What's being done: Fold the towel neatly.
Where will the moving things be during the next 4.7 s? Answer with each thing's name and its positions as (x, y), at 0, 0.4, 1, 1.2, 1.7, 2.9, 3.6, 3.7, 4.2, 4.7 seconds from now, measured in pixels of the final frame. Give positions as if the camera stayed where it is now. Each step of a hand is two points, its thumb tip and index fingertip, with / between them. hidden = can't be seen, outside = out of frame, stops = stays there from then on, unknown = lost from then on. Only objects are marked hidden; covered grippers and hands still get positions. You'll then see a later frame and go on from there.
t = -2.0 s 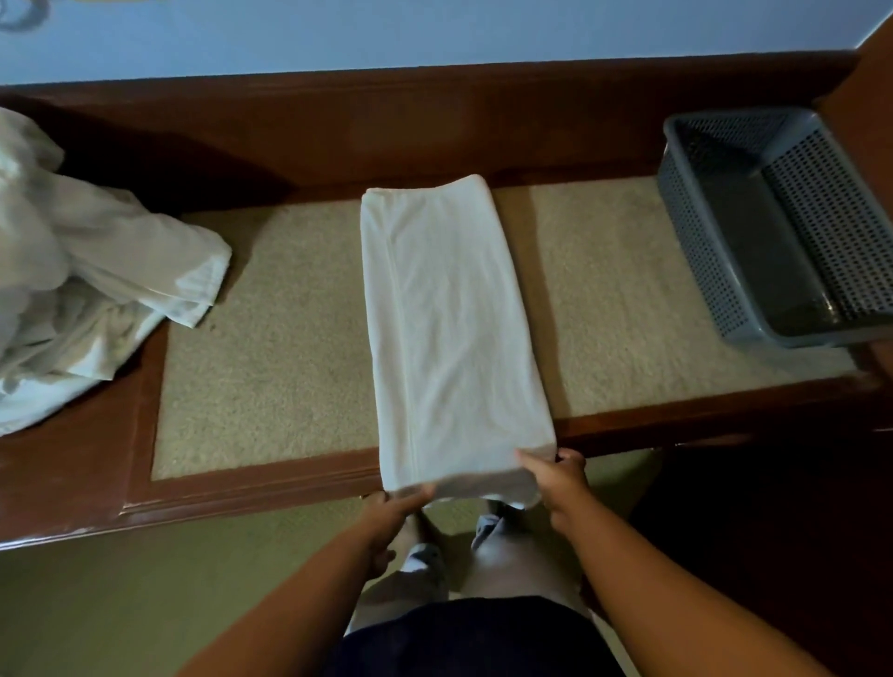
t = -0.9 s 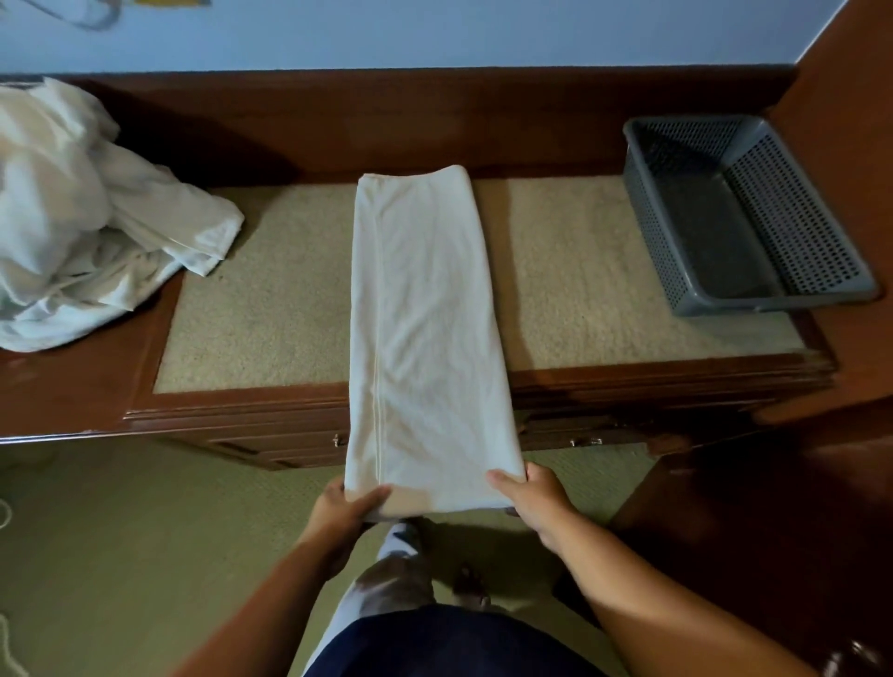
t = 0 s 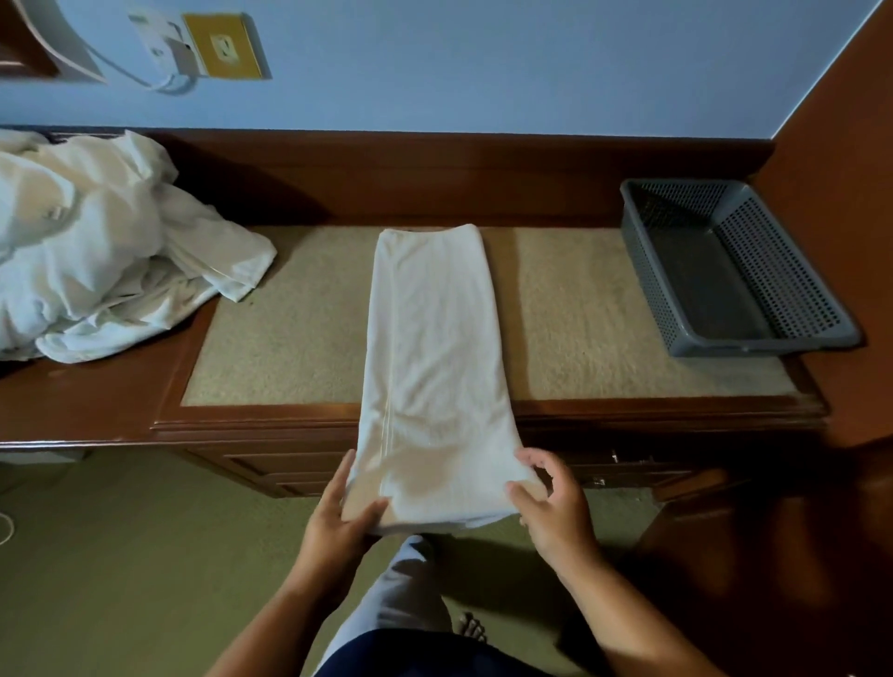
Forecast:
white hotel towel with gold lettering: (438, 382) (427, 294) (422, 278) (423, 278) (429, 277) (396, 214) (390, 283) stops
left hand: (391, 500)/(360, 455) (372, 333)/(384, 327) (398, 290)/(391, 272) (395, 291)/(394, 269) (398, 232)/(396, 232) (333, 264)/(343, 247) (334, 321)/(335, 326) (326, 317)/(327, 319) (333, 339)/(323, 348) (332, 327)/(330, 337)
right hand: (508, 484)/(514, 454) (507, 338)/(498, 309) (484, 260)/(485, 245) (481, 248)/(483, 234) (470, 227)/(476, 230) (459, 292)/(444, 248) (434, 321)/(437, 332) (430, 324)/(434, 336) (426, 335)/(442, 343) (432, 324)/(434, 333)

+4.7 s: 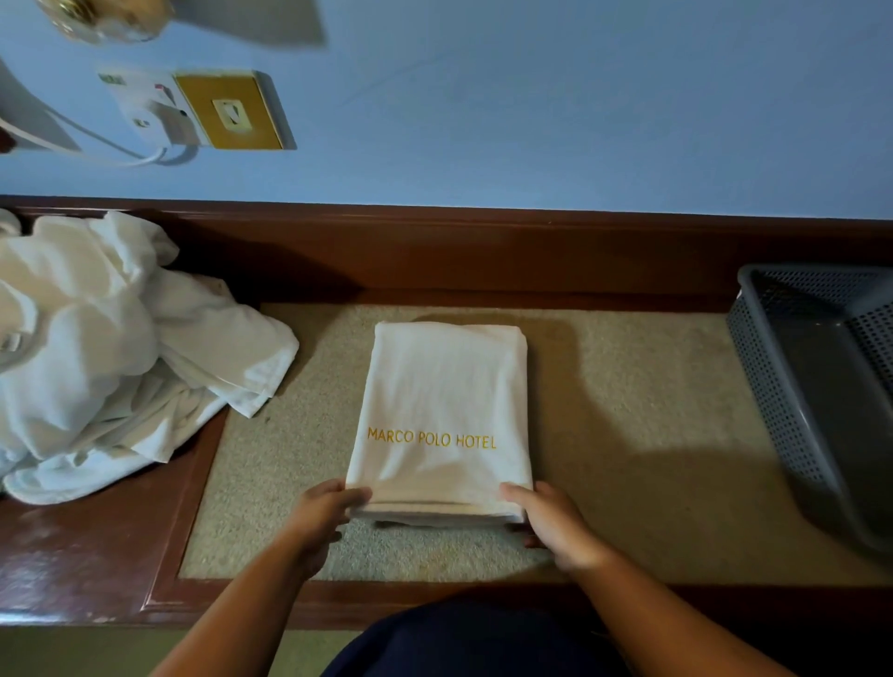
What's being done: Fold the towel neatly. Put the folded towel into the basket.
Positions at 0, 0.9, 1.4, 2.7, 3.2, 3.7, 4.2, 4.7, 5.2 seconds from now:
white hotel towel with gold lettering: (444, 422) (445, 432) (442, 442) (535, 462) outside outside (857, 406) (844, 408) (835, 413)
left hand: (373, 495)/(368, 497) (414, 470)/(404, 426) (434, 373)/(415, 333) (475, 449)/(487, 444) outside outside outside/(879, 469) outside/(875, 478) (836, 523)/(816, 503)
right hand: (502, 487)/(502, 493) (476, 479)/(485, 427) (465, 376)/(485, 339) (633, 448)/(614, 446) outside outside outside outside outside

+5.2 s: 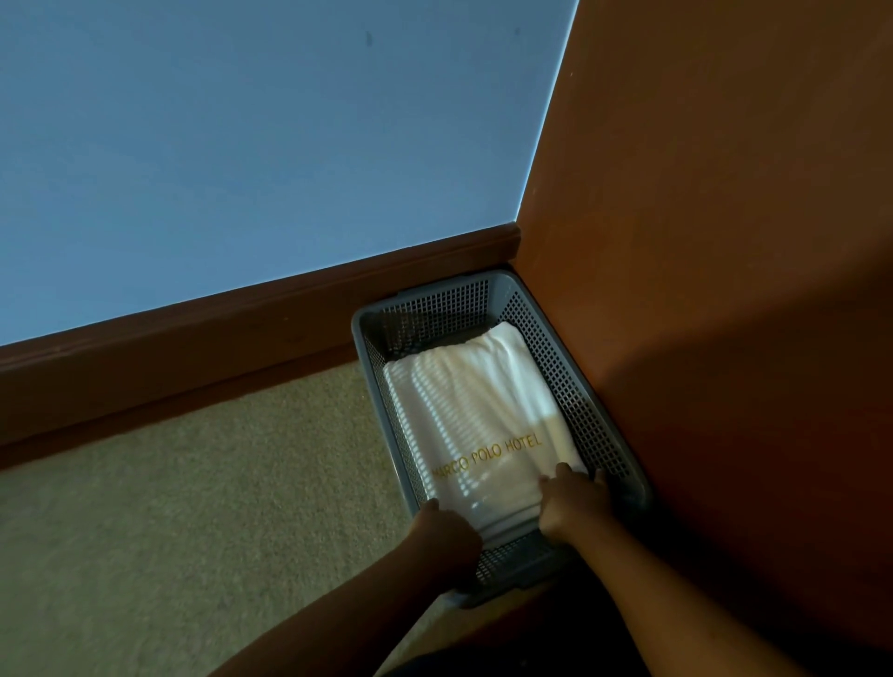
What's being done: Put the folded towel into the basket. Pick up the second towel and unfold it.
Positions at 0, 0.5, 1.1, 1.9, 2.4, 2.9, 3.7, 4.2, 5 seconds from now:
left hand: (460, 566)/(454, 543) (311, 530)/(335, 506) outside outside outside unknown
right hand: (548, 510)/(544, 485) (487, 487)/(487, 463) (124, 674)/(130, 643) outside outside outside unknown

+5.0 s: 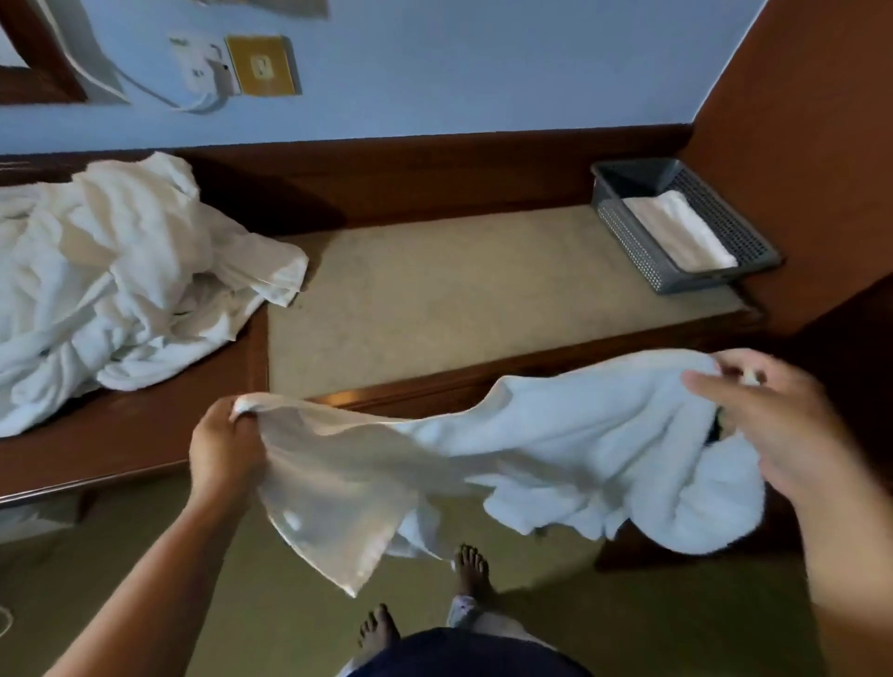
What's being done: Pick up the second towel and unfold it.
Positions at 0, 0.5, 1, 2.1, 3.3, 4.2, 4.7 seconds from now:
white hotel towel with gold lettering: (509, 449) (544, 504) (700, 414) (668, 478) (768, 482) (755, 484) (760, 487)
left hand: (249, 422)/(268, 413) (568, 396)/(574, 392) (618, 431)/(595, 390) (621, 355)/(635, 371) (775, 361)/(767, 370) (770, 380)/(788, 377) (781, 404)/(763, 398)
right hand: (685, 371)/(696, 371) (608, 405)/(597, 396) (722, 350)/(720, 340) (777, 392)/(777, 377) (826, 387)/(830, 379) (807, 374)/(834, 369) (800, 370)/(838, 369)

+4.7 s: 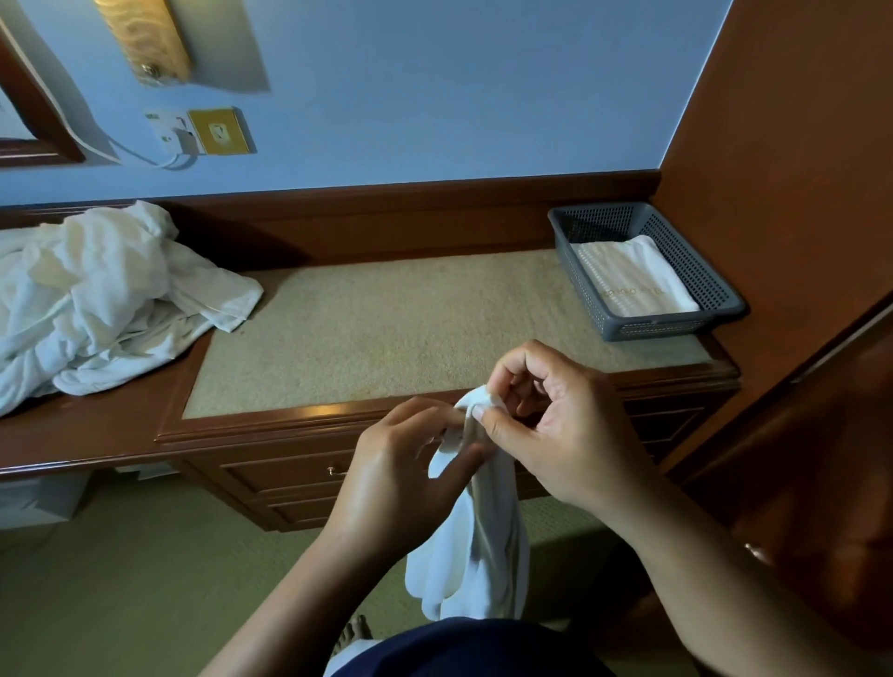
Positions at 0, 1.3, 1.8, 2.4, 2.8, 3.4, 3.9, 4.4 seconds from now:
white hotel towel with gold lettering: (472, 537) (456, 491) (463, 496) (496, 515) (457, 545) (420, 558) (491, 522) (476, 536)
left hand: (485, 442)/(476, 435) (299, 519)/(320, 511) (200, 555)/(192, 571) (478, 440)/(478, 436) (497, 441)/(494, 449) (430, 417)/(450, 411) (464, 399)/(467, 379) (495, 366)/(494, 378)
right hand: (480, 402)/(495, 401) (601, 350)/(595, 342) (586, 379)/(568, 369) (474, 424)/(500, 402) (513, 428)/(532, 413) (413, 493)/(435, 463) (517, 419)/(477, 402) (509, 410)/(521, 398)

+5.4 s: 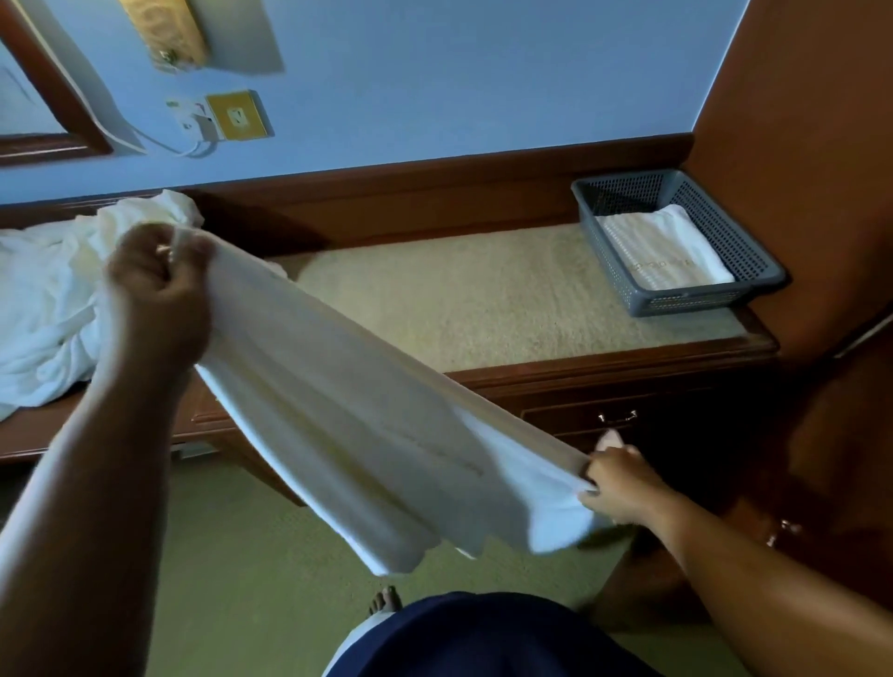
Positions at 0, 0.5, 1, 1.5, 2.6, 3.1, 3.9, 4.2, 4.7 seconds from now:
white hotel towel with gold lettering: (384, 426) (407, 451) (388, 458) (403, 467) (403, 469) (428, 485) (438, 500) (450, 487) (491, 486)
left hand: (197, 231)/(204, 256) (134, 316)/(143, 330) (142, 355)/(145, 365) (160, 358)/(165, 369) (443, 349)/(447, 345) (451, 356)/(430, 366) (467, 359)/(477, 362) (424, 355)/(450, 337) (483, 400)/(476, 400)
right hand: (580, 489)/(594, 495) (642, 427)/(655, 451) (636, 400)/(651, 413) (630, 407)/(631, 415) (448, 403)/(437, 411) (454, 397)/(441, 396) (434, 445)/(470, 405) (493, 386)/(482, 382) (526, 345)/(517, 335)

